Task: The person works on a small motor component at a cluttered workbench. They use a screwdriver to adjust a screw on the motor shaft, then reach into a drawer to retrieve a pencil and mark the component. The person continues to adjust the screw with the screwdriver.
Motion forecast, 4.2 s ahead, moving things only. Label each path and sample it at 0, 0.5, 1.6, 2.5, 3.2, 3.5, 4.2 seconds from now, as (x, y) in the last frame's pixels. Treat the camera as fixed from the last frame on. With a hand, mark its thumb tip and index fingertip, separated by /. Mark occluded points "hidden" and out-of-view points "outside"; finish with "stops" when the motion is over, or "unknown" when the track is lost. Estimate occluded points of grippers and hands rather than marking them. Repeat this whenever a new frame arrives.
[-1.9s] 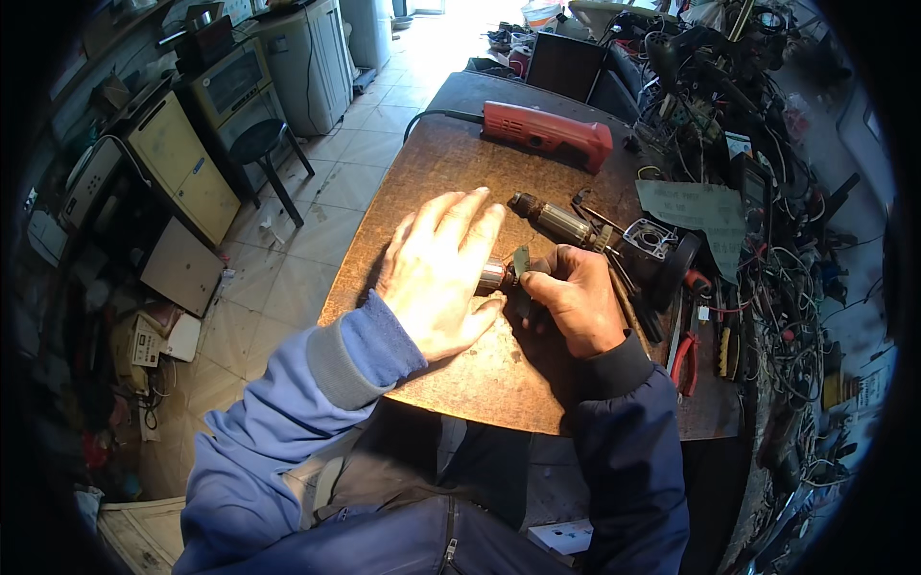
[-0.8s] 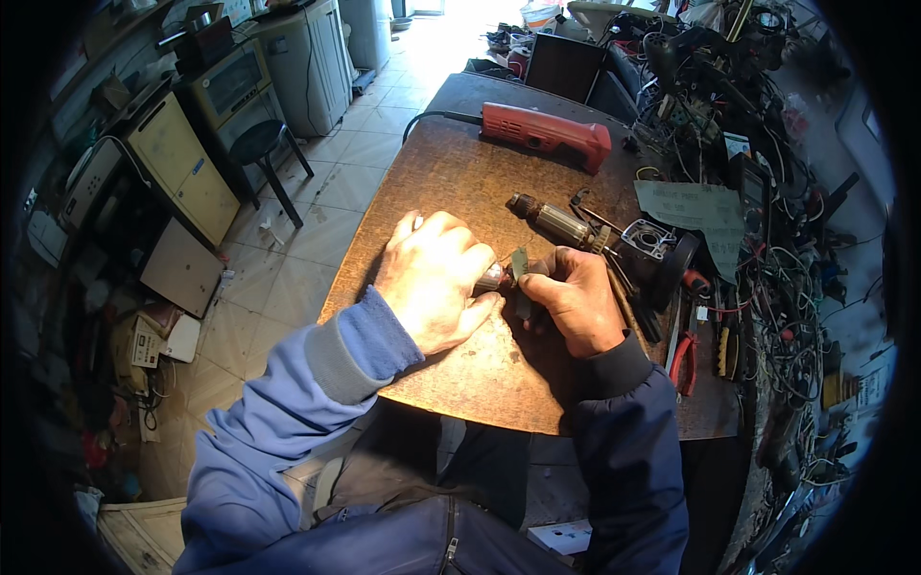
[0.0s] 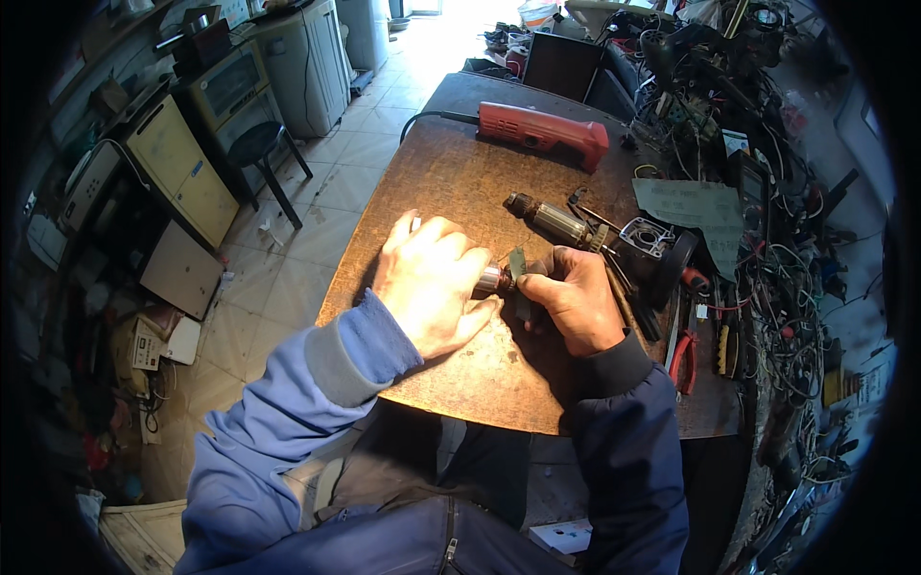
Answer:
left hand: (488, 306)/(483, 258) (481, 308)/(482, 258) (497, 308)/(492, 259) (475, 296)/(480, 258) (483, 283)/(461, 265) (486, 283)/(464, 266) (483, 294)/(464, 273)
right hand: (518, 282)/(526, 282) (519, 283)/(527, 283) (529, 268)/(534, 277) (540, 269)/(542, 267) (542, 266)/(540, 257) stops

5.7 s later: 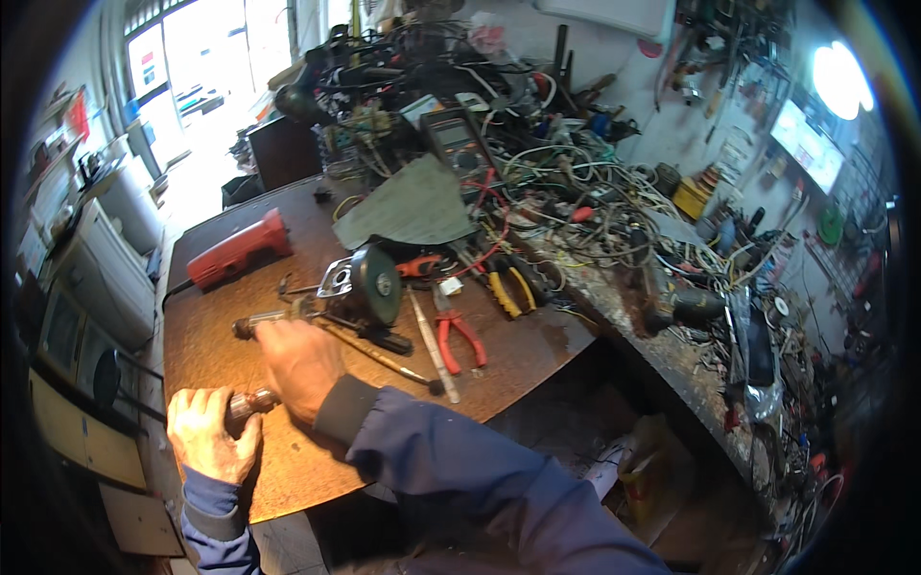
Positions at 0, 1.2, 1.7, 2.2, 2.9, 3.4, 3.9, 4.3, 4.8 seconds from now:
motor armature with fan: (245, 405) (210, 388) (210, 392) (228, 398) (225, 406) (235, 408) (236, 408) (228, 406) (227, 389)
black and yellow cordless drill: (673, 305) (673, 305) (673, 305) (663, 289) (669, 255) (678, 297) stops
yellow-handled pliers: (505, 280) (505, 280) (505, 280) (505, 280) (505, 280) (505, 280) (470, 288) (440, 275) (440, 275)
dark-handled hand tool: hidden (527, 281) (527, 281) (527, 281) (527, 281) (527, 281) (496, 277) (473, 291) (473, 291)
left hand: (250, 421)/(228, 397) (198, 399)/(188, 378) (201, 403)/(187, 381) (220, 414)/(204, 392) (218, 422)/(203, 400) (234, 423)/(215, 398) (238, 426)/(215, 400) (224, 418)/(208, 397) (213, 403)/(198, 378)
right hand: (271, 347)/(269, 339) (551, 455)/(554, 443) (642, 415)/(649, 405) (632, 317)/(662, 302) (664, 260)/(693, 268) (586, 322)/(614, 307) (476, 331)/(490, 305) (477, 379)/(485, 341) (738, 372)/(776, 343)

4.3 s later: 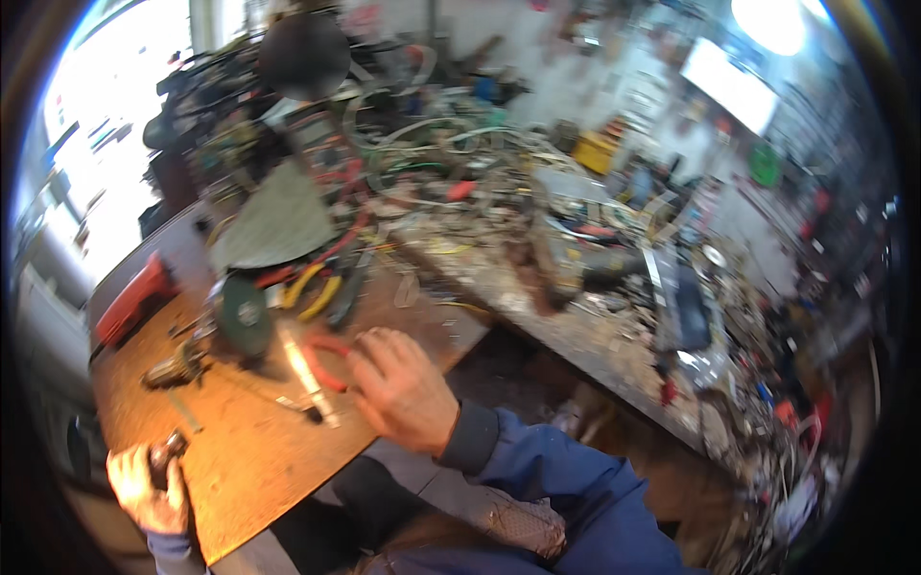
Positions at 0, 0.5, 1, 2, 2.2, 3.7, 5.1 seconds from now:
motor armature with fan: (164, 453) (164, 434) (159, 430) (164, 435) (166, 440) hidden hidden
black phone screen with plastic wrap: (688, 309) (690, 308) (682, 290) (771, 334) (751, 350) (762, 356) (762, 356)
left hand: (165, 465)/(145, 448) (157, 450)/(138, 430) (155, 445)/(136, 425) (162, 436)/(145, 434) (170, 435)/(156, 451) unknown
right hand: (366, 392)/(363, 352) (673, 339)/(715, 303) (674, 312)/(700, 303) (757, 367)/(783, 332) (743, 378)/(768, 351) (729, 388)/(735, 375) (643, 291)/(639, 252)

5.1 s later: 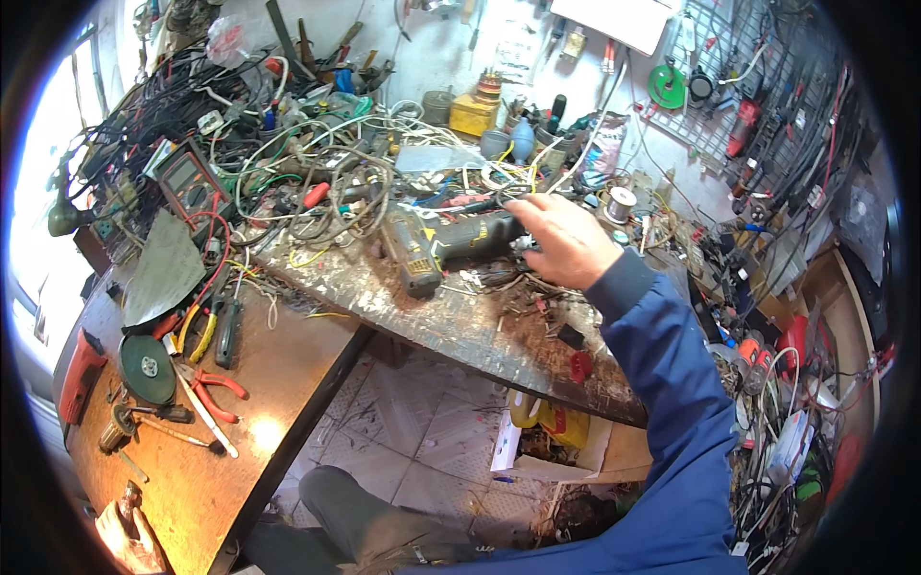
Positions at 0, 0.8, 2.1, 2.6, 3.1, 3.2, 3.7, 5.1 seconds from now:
motor armature with fan: hidden (132, 505) (129, 500) hidden hidden hidden (141, 533) (125, 511)
black and yellow cordless drill: (439, 244) (532, 181) (366, 210) stops
small green-handled tool: hidden hidden hidden (565, 227) (565, 227) (565, 227) (565, 227) (512, 266)
right hand: (532, 253)/(517, 211) (562, 211)/(566, 180) (553, 261)/(546, 237) (559, 271)/(542, 265) (589, 264)/(580, 258) (589, 267)/(580, 262) (568, 292)/(563, 284) (513, 302)/(516, 274)

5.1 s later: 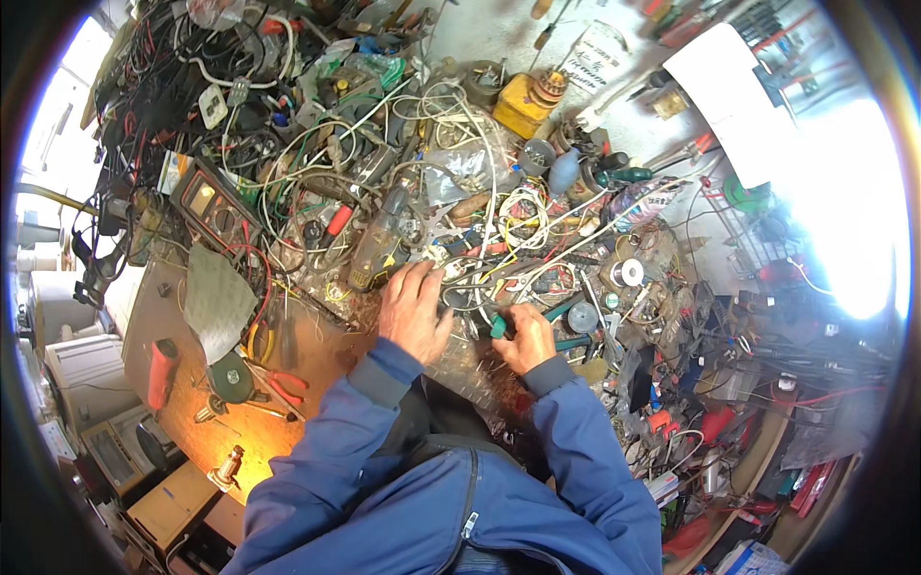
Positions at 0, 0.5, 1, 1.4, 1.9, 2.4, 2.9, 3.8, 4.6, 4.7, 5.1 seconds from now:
silvery plastic zip bag: (458, 172) (458, 172) (458, 172) (458, 172) (458, 172) (458, 172) (476, 168) (463, 182) (458, 253) (456, 254) (449, 260)
small green-handled tool: (499, 326) (584, 327) hidden hidden hidden hidden hidden hidden hidden hidden hidden
left hand: (446, 311)/(439, 269) (525, 352)/(533, 312) (426, 275)/(404, 235) (401, 253)/(372, 219) (380, 257)/(357, 225) (385, 257)/(360, 224) (385, 257)/(362, 225) (383, 261)/(359, 231) stops
right hand: (496, 338)/(506, 315) (578, 335)/(592, 321) (494, 285)/(487, 257) (530, 317)/(527, 297) (551, 336)/(544, 319) (473, 256)/(466, 214) (488, 209)/(490, 202) (473, 217)/(474, 209) (491, 282)/(487, 261) (484, 278)/(481, 258) (469, 278)/(468, 264)

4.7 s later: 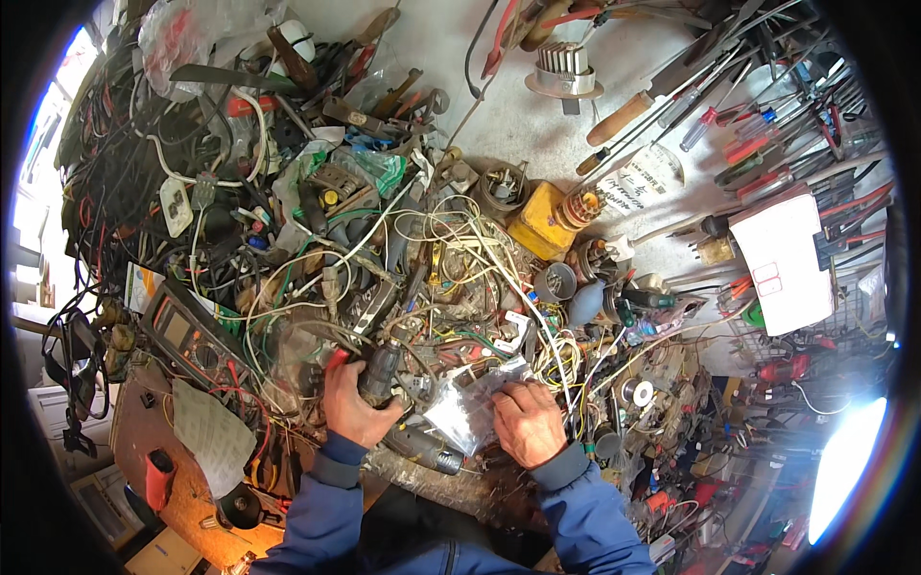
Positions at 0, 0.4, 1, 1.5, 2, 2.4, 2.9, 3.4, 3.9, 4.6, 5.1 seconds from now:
black and yellow cordless drill: (380, 395) (381, 394) (378, 391) (384, 393) (385, 394) (384, 393) (378, 392) (379, 391) (396, 384) (388, 406) (388, 406)
bundle of white and yellow wires: (561, 358) (561, 358) (561, 358) (561, 358) (516, 285) (515, 282) (552, 361) (552, 361) hidden hidden hidden
thin pencil-like tool: hidden hidden hidden hidden hidden hidden hidden hidden hidden (404, 505) (293, 571)
left hand: (392, 397)/(361, 364) (393, 398)/(361, 365) (387, 396)/(359, 363) (397, 399)/(367, 369) (398, 401)/(368, 369) (398, 401)/(368, 370) (386, 399)/(359, 367) (391, 398)/(361, 366) (408, 397)/(376, 366) (375, 511)/(378, 495) outside/(287, 569)
right hand: (501, 419)/(497, 399) (483, 413)/(482, 400) (475, 413)/(478, 399) (495, 374)/(497, 361) (501, 300)/(508, 291) (496, 296)/(501, 289) (580, 324)/(595, 304) (550, 267)/(554, 254) (520, 186)/(523, 188) (417, 504)/(411, 503) outside/(300, 568)

